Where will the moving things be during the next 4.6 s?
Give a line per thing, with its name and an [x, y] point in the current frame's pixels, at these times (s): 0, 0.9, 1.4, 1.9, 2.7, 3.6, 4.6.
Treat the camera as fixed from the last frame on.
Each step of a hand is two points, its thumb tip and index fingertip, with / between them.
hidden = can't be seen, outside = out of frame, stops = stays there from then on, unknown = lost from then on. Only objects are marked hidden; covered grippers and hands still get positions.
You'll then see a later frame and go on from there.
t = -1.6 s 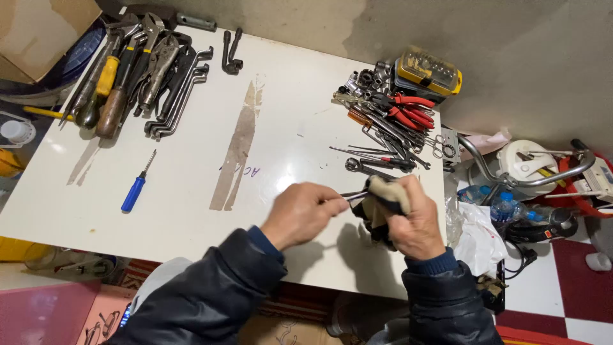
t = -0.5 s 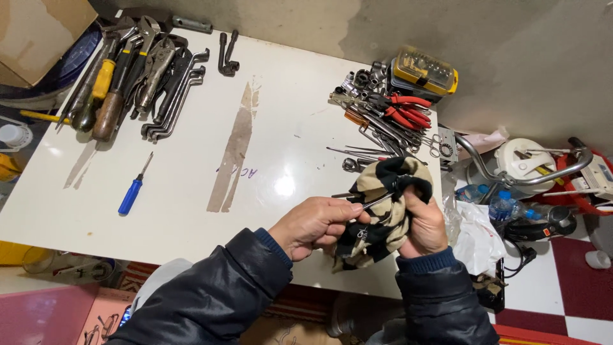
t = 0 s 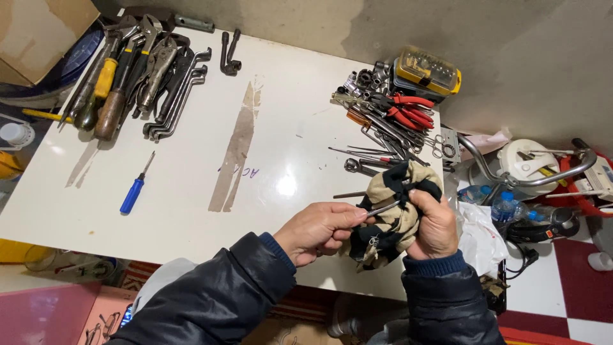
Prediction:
silver offset ring wrench: [374, 212] [372, 213] [366, 213] [370, 214] [368, 212] [367, 205] [367, 200]
black and beige striped cloth: [393, 211] [398, 203] [387, 203] [388, 212] [386, 210] [384, 210] [403, 201]
left hand: [367, 214]/[370, 222] [367, 214]/[372, 218] [362, 217]/[365, 218] [366, 213]/[372, 221] [363, 213]/[366, 218] [359, 207]/[364, 210] [353, 203]/[362, 204]
right hand: [398, 189]/[401, 174] [396, 181]/[404, 169] [382, 187]/[392, 181] [376, 186]/[387, 168] [384, 187]/[392, 171] [395, 183]/[391, 171] [405, 190]/[411, 172]

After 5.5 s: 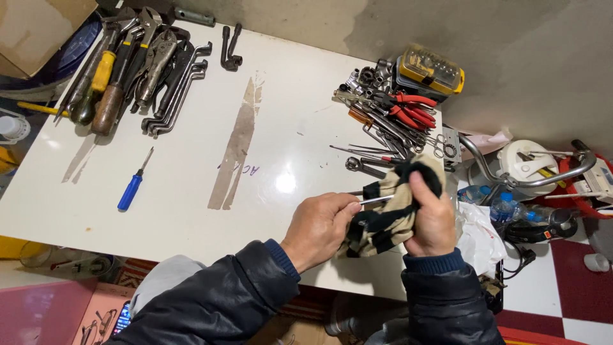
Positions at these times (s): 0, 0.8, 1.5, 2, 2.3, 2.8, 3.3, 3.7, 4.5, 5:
silver offset ring wrench: [368, 201] [368, 207] [372, 208] [369, 209] [373, 208] [364, 217] [369, 212] [360, 217] [372, 213] [366, 207]
black and beige striped cloth: [395, 206] [396, 209] [398, 211] [399, 208] [400, 209] [393, 221] [397, 212] [387, 227] [396, 227] [397, 199]
left hand: [357, 203]/[363, 204] [359, 207]/[364, 209] [362, 210]/[371, 210] [363, 210]/[363, 210] [365, 212]/[372, 216] [357, 217]/[351, 216] [365, 215]/[364, 217] [352, 215]/[343, 218] [360, 217]/[355, 235] [366, 205]/[366, 226]
right hand: [414, 172]/[409, 167] [403, 179]/[405, 170] [415, 174]/[417, 169] [400, 183]/[403, 167] [415, 175]/[418, 170] [383, 197]/[383, 191] [406, 183]/[409, 165] [379, 211]/[372, 192] [406, 189]/[400, 187] [426, 168]/[406, 172]

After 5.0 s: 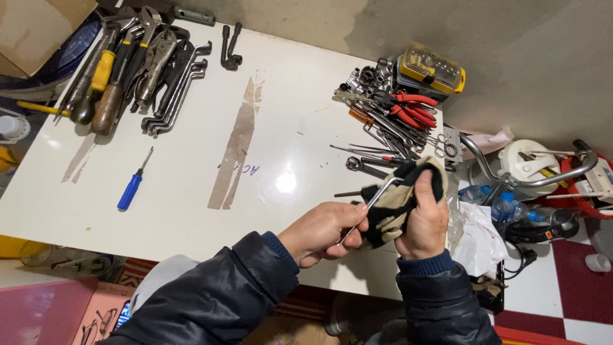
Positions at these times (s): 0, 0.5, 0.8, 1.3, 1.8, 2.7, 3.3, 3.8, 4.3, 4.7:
silver offset ring wrench: [367, 208] [371, 206] [375, 193] [375, 201] [371, 197] [378, 204] [376, 199] [370, 193] [372, 198] [368, 189]
black and beige striped cloth: [398, 199] [388, 195] [399, 194] [388, 196] [379, 202] [394, 198] [391, 197] [377, 203] [391, 200] [385, 204]
left hand: [367, 206]/[367, 226] [369, 203]/[371, 230] [364, 198]/[372, 214] [367, 202]/[373, 220] [364, 195]/[369, 215] [373, 205]/[373, 224] [370, 206]/[374, 213] [362, 201]/[366, 204] [363, 204]/[372, 203] [359, 194]/[367, 197]
right hand: [427, 169]/[408, 172] [392, 178]/[385, 170] [426, 169]/[402, 158] [394, 172]/[388, 164] [372, 191]/[369, 190] [400, 175]/[392, 165] [395, 171]/[395, 164] [368, 188]/[372, 181] [395, 176]/[395, 169] [392, 176]/[377, 179]

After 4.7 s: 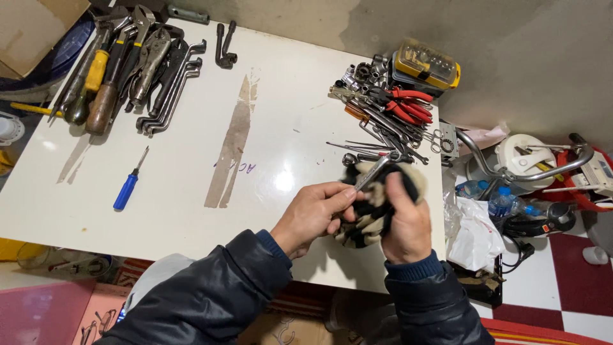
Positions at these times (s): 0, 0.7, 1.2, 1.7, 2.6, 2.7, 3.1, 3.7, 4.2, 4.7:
silver offset ring wrench: [361, 185] [371, 201] [367, 199] [367, 202] [359, 199] [362, 203] [365, 202] [365, 202] [364, 203] [360, 194]
black and beige striped cloth: [377, 199] [400, 202] [391, 207] [392, 210] [387, 200] [392, 200] [392, 203] [393, 205] [390, 203] [393, 196]
left hand: [352, 190]/[360, 193] [361, 212]/[368, 215] [351, 202]/[362, 194] [353, 203]/[366, 196] [354, 203]/[354, 202] [354, 206]/[355, 205] [351, 204]/[360, 201] [349, 203]/[357, 209] [351, 206]/[357, 206] [352, 199]/[354, 198]
right hand: [384, 171]/[370, 175] [405, 173]/[413, 162] [398, 175]/[403, 166] [398, 184]/[406, 168] [382, 183]/[387, 171] [385, 179]/[390, 165] [396, 180]/[406, 163] [396, 180]/[405, 166] [385, 186]/[392, 162] [380, 178]/[403, 172]

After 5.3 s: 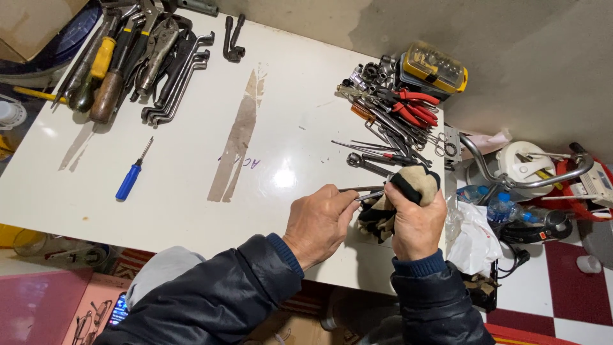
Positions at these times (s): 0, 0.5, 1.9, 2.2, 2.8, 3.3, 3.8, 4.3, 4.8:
silver offset ring wrench: [365, 196] [365, 193] [376, 201] [375, 202] [366, 194] [368, 191] [368, 190] [373, 197] [367, 180]
black and beige striped cloth: [395, 200] [407, 194] [402, 204] [401, 203] [391, 202] [392, 199] [385, 197] [393, 196] [401, 189]
left hand: [356, 203]/[358, 197] [355, 199]/[357, 195] [366, 204]/[374, 199] [365, 205]/[370, 204] [358, 201]/[362, 198] [359, 196]/[364, 192] [357, 194]/[364, 199] [361, 202]/[369, 209] [354, 189]/[362, 202]
right hand: [380, 184]/[404, 179] [414, 173]/[427, 173] [416, 175]/[415, 162] [406, 177]/[418, 168] [381, 177]/[396, 179] [388, 178]/[400, 183] [378, 176]/[383, 175] [391, 167]/[398, 174] [431, 174]/[434, 165]

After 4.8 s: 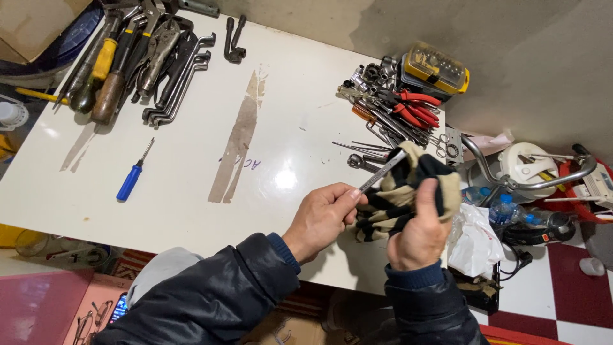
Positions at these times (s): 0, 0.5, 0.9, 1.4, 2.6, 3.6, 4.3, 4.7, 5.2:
silver offset ring wrench: [370, 182] [369, 178] [366, 170] [371, 174] [377, 200] [374, 201] [348, 181] [329, 165] [337, 157]
black and beige striped cloth: [404, 192] [400, 190] [383, 183] [383, 183] [388, 198] [389, 220] [372, 224] [355, 229] [375, 215]
left hand: [356, 192]/[364, 204] [356, 186]/[366, 200] [353, 180]/[362, 187] [357, 182]/[367, 188] [367, 202]/[374, 213] [354, 203]/[359, 211] [334, 165]/[323, 161] [342, 162]/[342, 170] [343, 167]/[349, 189]
right hand: [435, 177]/[437, 168] [413, 174]/[417, 161] [375, 206]/[375, 176] [401, 183]/[399, 176] [405, 174]/[414, 174] [426, 192]/[424, 183] [389, 197]/[383, 187] [361, 212]/[359, 205] [404, 186]/[401, 173]

